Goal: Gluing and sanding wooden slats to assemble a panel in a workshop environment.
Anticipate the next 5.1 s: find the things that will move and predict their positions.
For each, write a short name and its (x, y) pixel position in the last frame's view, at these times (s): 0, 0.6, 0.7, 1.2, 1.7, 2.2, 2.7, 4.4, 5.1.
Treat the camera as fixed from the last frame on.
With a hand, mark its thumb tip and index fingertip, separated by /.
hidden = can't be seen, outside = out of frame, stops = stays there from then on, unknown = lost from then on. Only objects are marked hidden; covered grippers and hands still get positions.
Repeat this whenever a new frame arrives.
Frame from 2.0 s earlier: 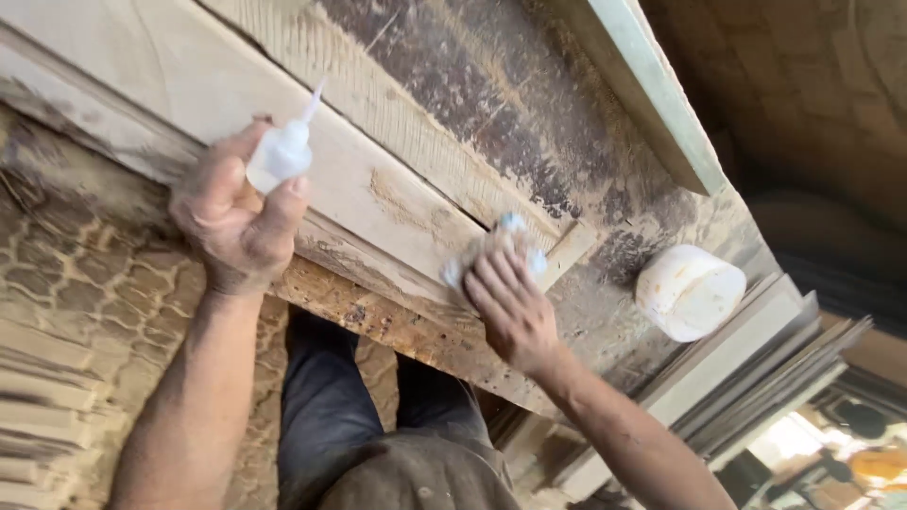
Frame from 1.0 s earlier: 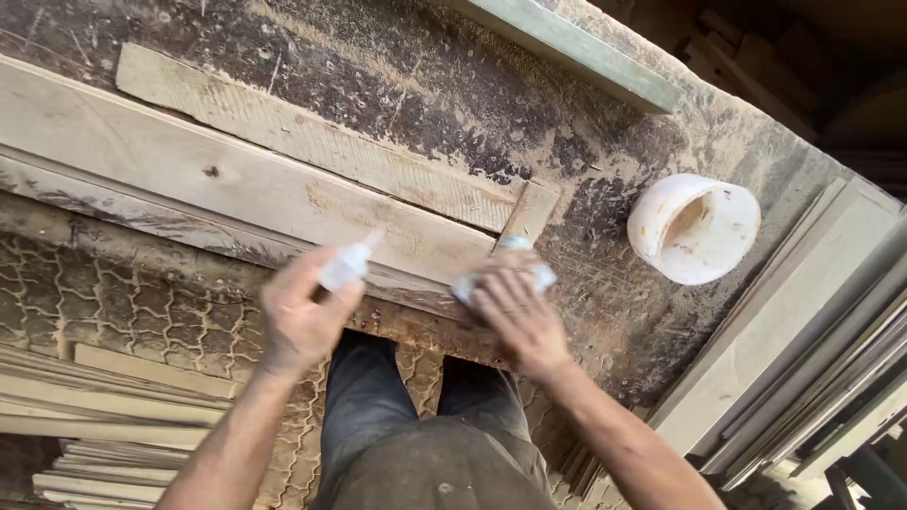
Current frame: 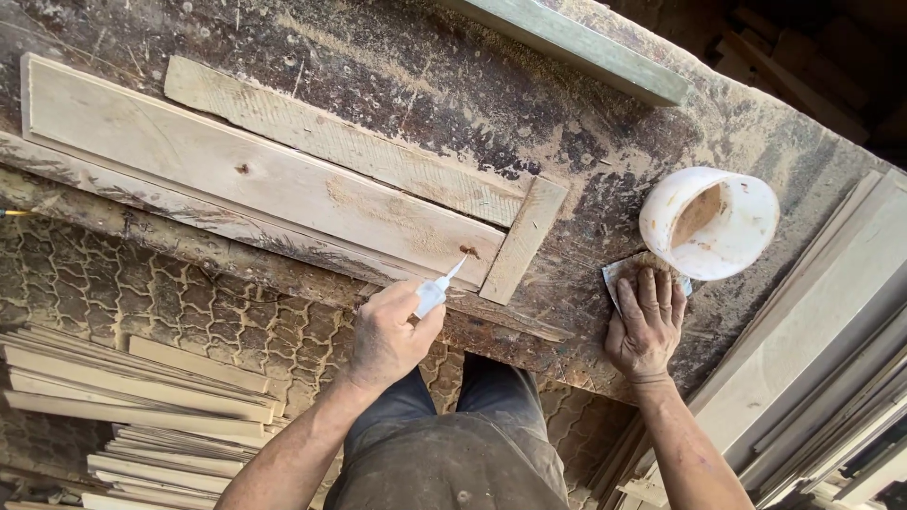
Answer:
small white glue bottle: (431, 293) (371, 264) (359, 258) (351, 256) (360, 255) (220, 242) (205, 229) (613, 315) (613, 315)
blue-white sandpaper piece: (645, 280) (643, 267) (646, 266) (649, 262) (645, 260) (643, 240) (647, 258) stops
wooden slat with three knots: (262, 178) (262, 178) (262, 178) (262, 178) (262, 178) (262, 178) (262, 178) (242, 139) outside
left hand: (438, 305)/(433, 299) (381, 275)/(378, 277) (364, 266)/(360, 260) (353, 266)/(348, 261) (360, 267)/(355, 271) (220, 250)/(227, 254) (209, 237)/(216, 244) outside outside
right hand: (623, 308)/(623, 280) (621, 295)/(620, 268) (622, 294)/(622, 267) (624, 291)/(625, 263) (620, 291)/(622, 262) (611, 274)/(618, 244) (605, 287)/(616, 257) unknown

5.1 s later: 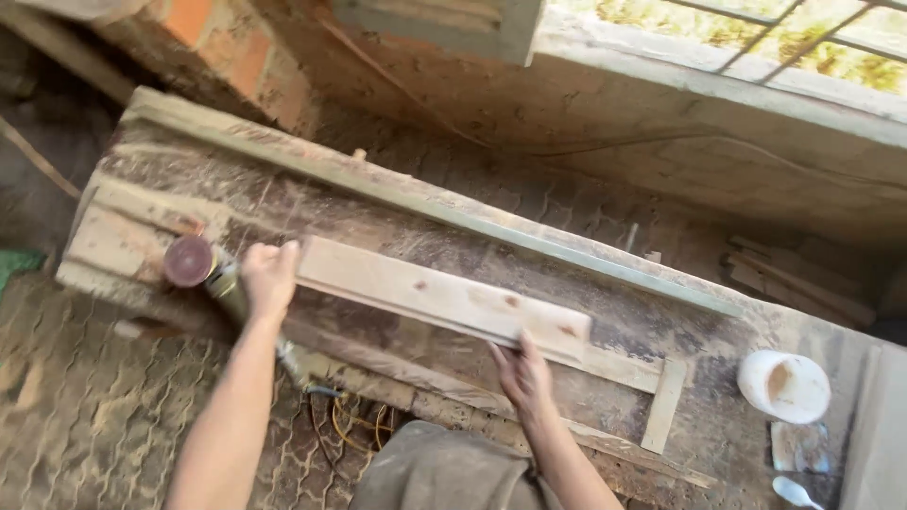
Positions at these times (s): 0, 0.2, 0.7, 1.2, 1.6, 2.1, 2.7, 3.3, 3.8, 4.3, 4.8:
small white glue bottle: (792, 492) (792, 492) (792, 492) (792, 492) (792, 492) (792, 492) (792, 492) (792, 492) (792, 492) outside outside
wooden slat with three knots: (442, 299) (369, 251) (414, 202) stops
wooden slat with one small knot: (882, 439) (882, 439) (882, 439) outside outside (587, 440) (529, 352) (508, 356) (541, 357) (580, 381) (580, 381)
left hand: (299, 246)/(292, 256) (305, 305)/(299, 306) (478, 354)/(466, 353) (713, 486)/(695, 471) outside (543, 405)/(541, 401) (435, 317)/(414, 306) (425, 334)/(402, 330) (525, 374)/(504, 373) outside outside
right hand: (522, 333)/(514, 326) (435, 291)/(425, 297) (689, 475)/(685, 458) outside outside outside/(679, 466) (585, 469)/(600, 430) (605, 448)/(607, 412) outside outside outside

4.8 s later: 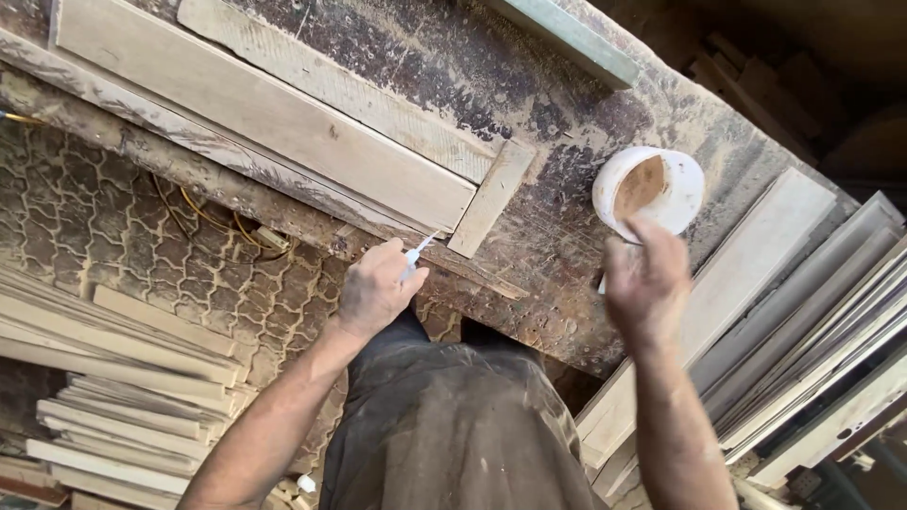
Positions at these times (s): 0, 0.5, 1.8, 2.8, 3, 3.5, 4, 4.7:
small white glue bottle: (411, 259) (419, 242) (322, 200) (205, 212) (205, 176) (298, 225) (155, 118) outside
blue-white sandpaper piece: (607, 280) (607, 280) (607, 280) (607, 280) (607, 280) (658, 269) (415, 190) (347, 122)
left hand: (429, 273)/(405, 278) (426, 261)/(414, 260) (347, 204)/(338, 224) (264, 220)/(254, 230) (253, 212)/(245, 174) (307, 231)/(310, 198) (194, 133)/(192, 106) (192, 43)/(213, 26)
right hand: (607, 241)/(620, 223) (616, 203)/(617, 197) (619, 176)/(617, 177) (331, 158)/(329, 145) (387, 207)/(394, 202) (625, 260)/(665, 249) (427, 227)/(406, 186) (337, 160)/(322, 109)

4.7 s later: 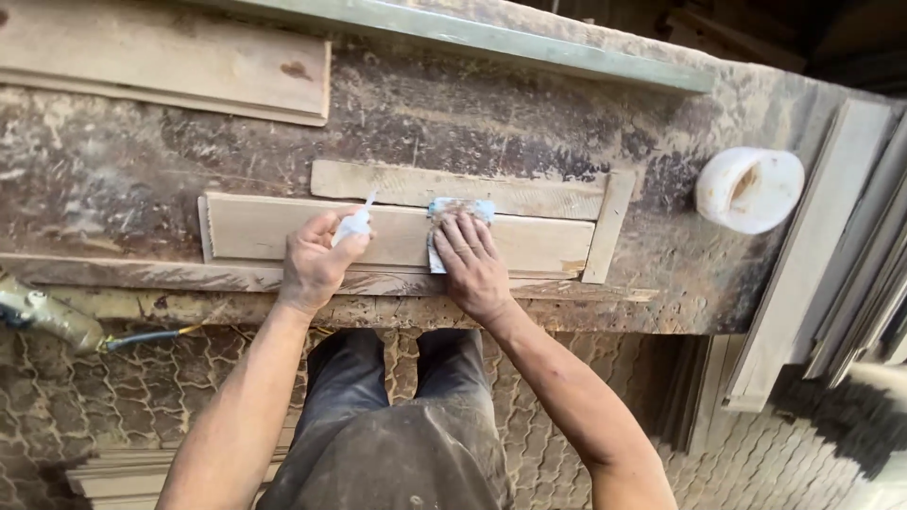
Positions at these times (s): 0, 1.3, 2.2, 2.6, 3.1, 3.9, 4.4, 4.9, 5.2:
small white glue bottle: (353, 227) (354, 212) (346, 209) (375, 230) (564, 247) (564, 253) (530, 260) (524, 258) (539, 260)
blue-white sandpaper piece: (459, 229) (580, 246) (594, 219) (583, 253) (779, 277) (796, 277) stops
left hand: (363, 237)/(366, 214) (354, 218)/(353, 202) (350, 220)/(348, 201) (388, 240)/(382, 216) (571, 256)/(561, 251) (572, 258)/(558, 259) (544, 267)/(536, 252) (539, 263)/(532, 250) (555, 266)/(547, 253)
right hand: (466, 264)/(444, 230) (555, 257)/(551, 236) (555, 222)/(553, 203) (553, 273)/(542, 250) (692, 293)/(722, 269) (693, 200)/(691, 206) (610, 244)/(614, 239) (564, 287)/(601, 232) (565, 300)/(587, 242)

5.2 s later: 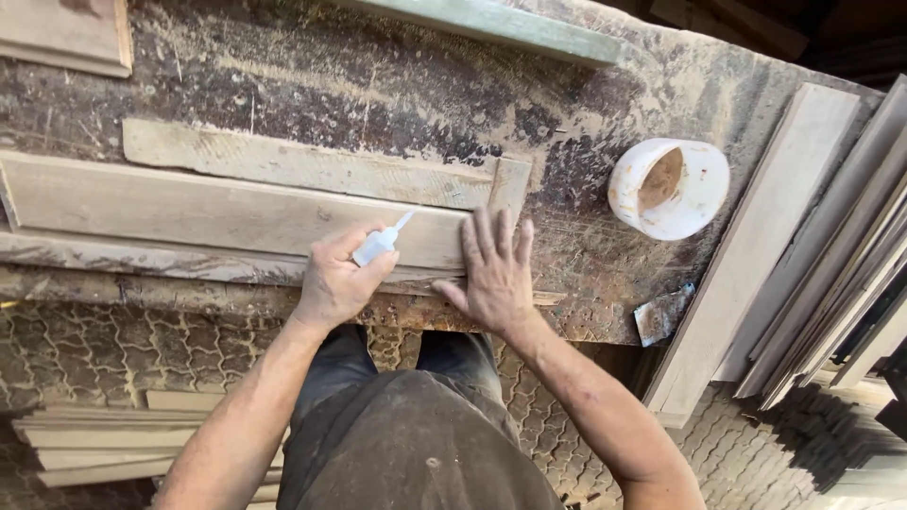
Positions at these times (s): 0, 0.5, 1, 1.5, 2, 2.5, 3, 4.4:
small white glue bottle: (376, 246) (441, 262) (414, 258) (378, 248) (375, 241) (378, 245) (414, 273) (257, 255)
left hand: (393, 255)/(390, 236) (445, 268)/(429, 271) (424, 262)/(415, 257) (394, 254)/(392, 238) (393, 249)/(390, 239) (393, 257)/(388, 239) (425, 282)/(403, 284) (287, 252)/(276, 265)
right hand: (435, 285)/(469, 217) (519, 302)/(540, 275) (622, 185)/(627, 189) (602, 211)/(593, 222) (436, 298)/(472, 250) (403, 309)/(431, 246) (505, 283)/(551, 245) (503, 287)/(550, 250)

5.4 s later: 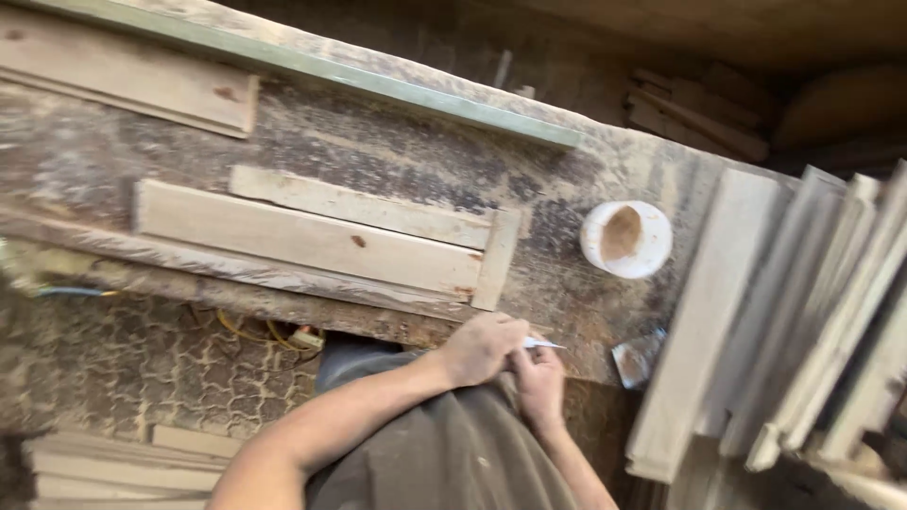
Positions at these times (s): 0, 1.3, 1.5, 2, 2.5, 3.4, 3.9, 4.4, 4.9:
small white glue bottle: (531, 343) (575, 295) stops
angle grinder with sanding disc: (14, 266) outside (64, 331) (110, 269) (348, 283) (417, 268) (411, 268) (388, 275) (132, 271)
left hand: (519, 354)/(518, 346) outside outside/(66, 336) (122, 324)/(150, 324) (325, 333)/(318, 320) (393, 320)/(380, 303) (392, 320)/(383, 304) (371, 321)/(363, 307) (149, 326)/(175, 342)
right hand: (513, 348)/(516, 329) (106, 331)/(124, 303) (62, 360)/(85, 330) (64, 296)/(93, 273) (319, 303)/(328, 286) (398, 291)/(407, 263) (398, 292)/(412, 265) (370, 291)/(379, 275) (87, 300)/(115, 273)

